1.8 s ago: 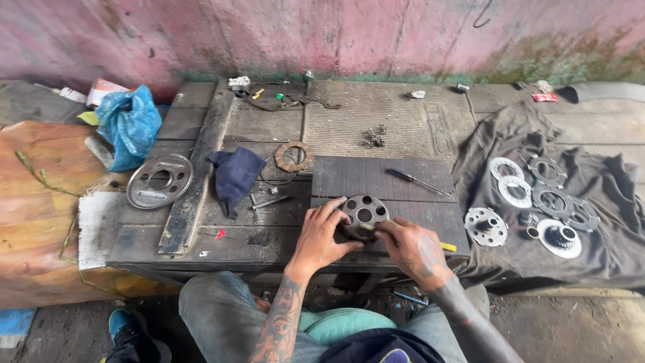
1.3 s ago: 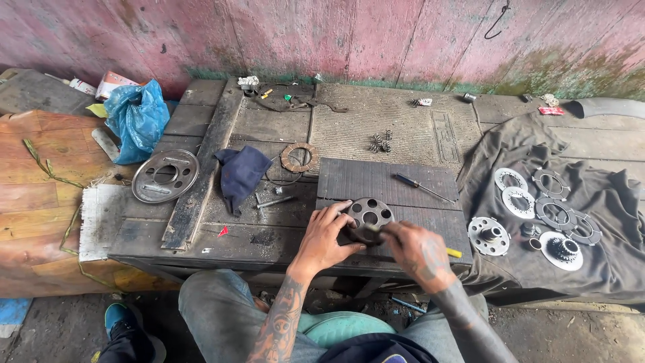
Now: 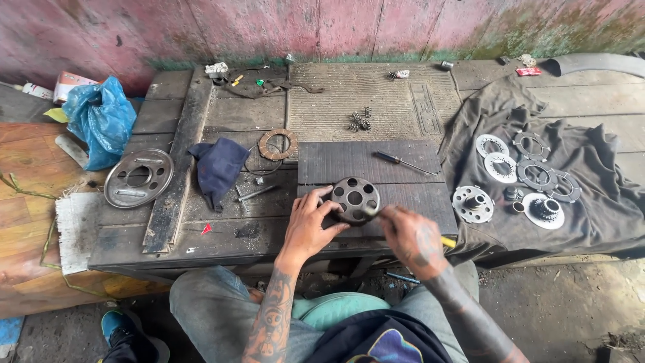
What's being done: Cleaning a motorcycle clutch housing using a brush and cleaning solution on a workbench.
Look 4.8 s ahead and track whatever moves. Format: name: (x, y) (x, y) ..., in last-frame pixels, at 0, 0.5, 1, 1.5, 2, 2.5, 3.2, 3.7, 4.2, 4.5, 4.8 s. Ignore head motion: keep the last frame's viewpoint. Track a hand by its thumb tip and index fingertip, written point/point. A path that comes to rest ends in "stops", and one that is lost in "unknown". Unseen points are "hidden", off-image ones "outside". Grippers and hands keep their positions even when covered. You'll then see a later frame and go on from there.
yellow-handled brush: (413, 230) (411, 234) (403, 231) (392, 232) (384, 219) (394, 205) (391, 210) (389, 212) (393, 204) (412, 209) (421, 218)
left hand: (345, 226)/(338, 212) (347, 226)/(338, 211) (346, 226)/(337, 211) (348, 227)/(337, 212) (344, 224)/(337, 209) (343, 223)/(338, 205) (343, 224)/(333, 184) (343, 223)/(332, 180) (343, 225)/(328, 177) (334, 222)/(333, 180) (325, 213)/(328, 182)
right hand: (384, 222)/(380, 220) (383, 222)/(381, 220) (383, 226)/(382, 224) (371, 225)/(366, 220) (357, 223)/(354, 219) (366, 210)/(364, 206) (366, 208)/(364, 208) (360, 211)/(360, 212) (363, 207)/(365, 206) (380, 209)/(380, 205) (400, 217)/(397, 212)

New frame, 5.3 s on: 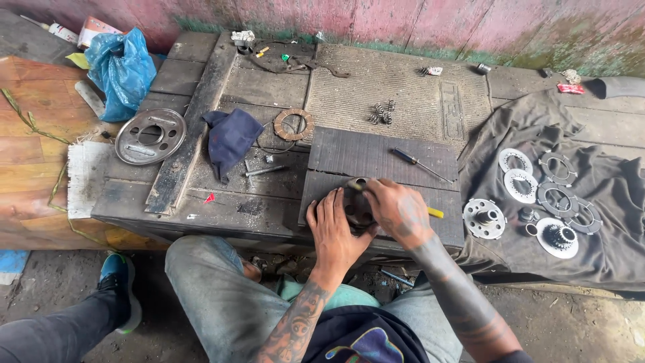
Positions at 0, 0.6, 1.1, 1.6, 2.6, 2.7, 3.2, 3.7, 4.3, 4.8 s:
yellow-handled brush: (396, 200) (399, 191) (392, 188) (397, 196) (388, 188) (388, 184) (389, 184) (398, 195) (406, 166) (397, 182)
left hand: (377, 226)/(343, 190) (374, 225)/(342, 190) (374, 228)/(344, 189) (370, 230)/(342, 190) (367, 228)/(341, 202) (367, 229)/(341, 202) (368, 228)/(340, 198) (370, 225)/(341, 200) (364, 227)/(341, 199) (363, 227)/(341, 205)
right hand: (368, 193)/(370, 192) (368, 186)/(369, 182) (368, 178)/(372, 177) (369, 184)/(372, 181) (357, 182)/(364, 185) (357, 181)/(362, 181) (361, 176)/(364, 174) (370, 184)/(373, 183) (373, 171)/(375, 166) (367, 180)/(371, 178)

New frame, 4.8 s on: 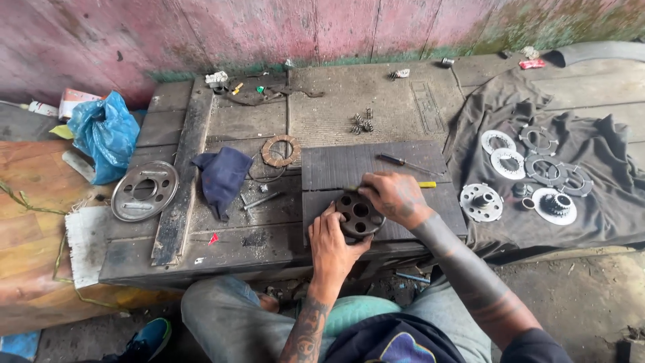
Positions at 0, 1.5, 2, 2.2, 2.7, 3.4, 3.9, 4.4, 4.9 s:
yellow-handled brush: (391, 187) (379, 192) (390, 201) (386, 190) (416, 204) (394, 202) (381, 197) (386, 201) (388, 198)
left hand: (368, 237)/(343, 221) (368, 242)/(342, 224) (367, 240)/(341, 223) (368, 241)/(343, 222) (357, 242)/(325, 203) (364, 230)/(337, 204) stops
right hand: (362, 191)/(365, 188) (357, 192)/(357, 189) (363, 198)/(364, 196) (360, 189)/(363, 188) (386, 204)/(387, 199) (364, 202)/(365, 200) (354, 198)/(355, 196) (359, 198)/(360, 197) (363, 197)/(366, 199)

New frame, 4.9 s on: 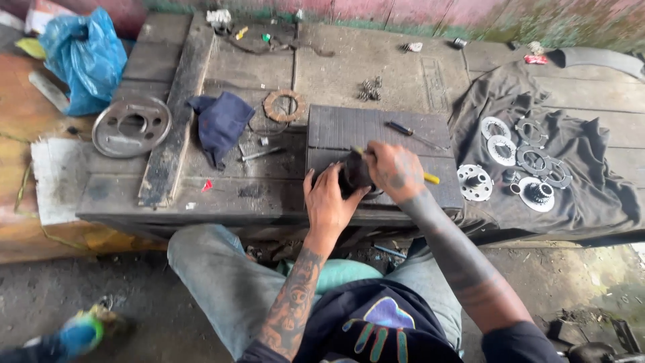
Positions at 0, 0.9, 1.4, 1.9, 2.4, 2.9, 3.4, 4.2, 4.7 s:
round metal clutch housing with holes: (358, 175) (352, 182) (355, 178) (363, 173) (367, 172) (376, 169) (370, 168) (361, 179) (359, 178)
yellow-handled brush: (396, 165) (379, 171) (385, 163) (400, 156) (413, 176) (436, 165) (445, 163) (421, 203) (406, 184)
left hand: (366, 192)/(342, 170) (363, 190)/(342, 168) (363, 192)/(342, 173) (366, 188)/(343, 173) (358, 185)/(345, 169) (398, 201)/(384, 174) (387, 205)/(380, 176) (374, 202)/(360, 165) (375, 197)/(355, 161)
right hand: (371, 162)/(373, 164) (355, 165)/(354, 160) (359, 162)/(357, 156) (369, 159)/(365, 151) (382, 166)/(380, 162) (426, 164)/(416, 151) (437, 185)/(440, 158) (428, 218)/(423, 200) (409, 198)/(400, 186)

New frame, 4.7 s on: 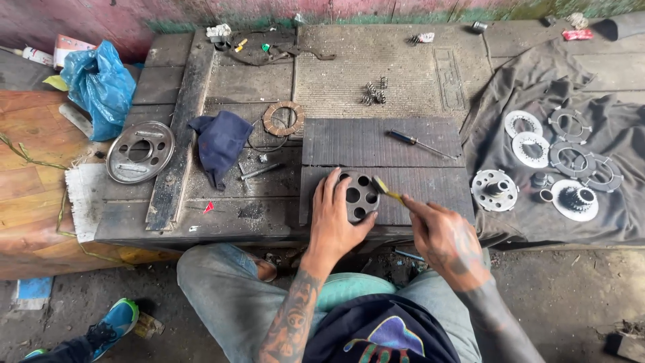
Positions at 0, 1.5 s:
yellow-handled brush: (406, 203) (388, 188)
right hand: (409, 218)/(400, 204) (393, 207)/(380, 182)

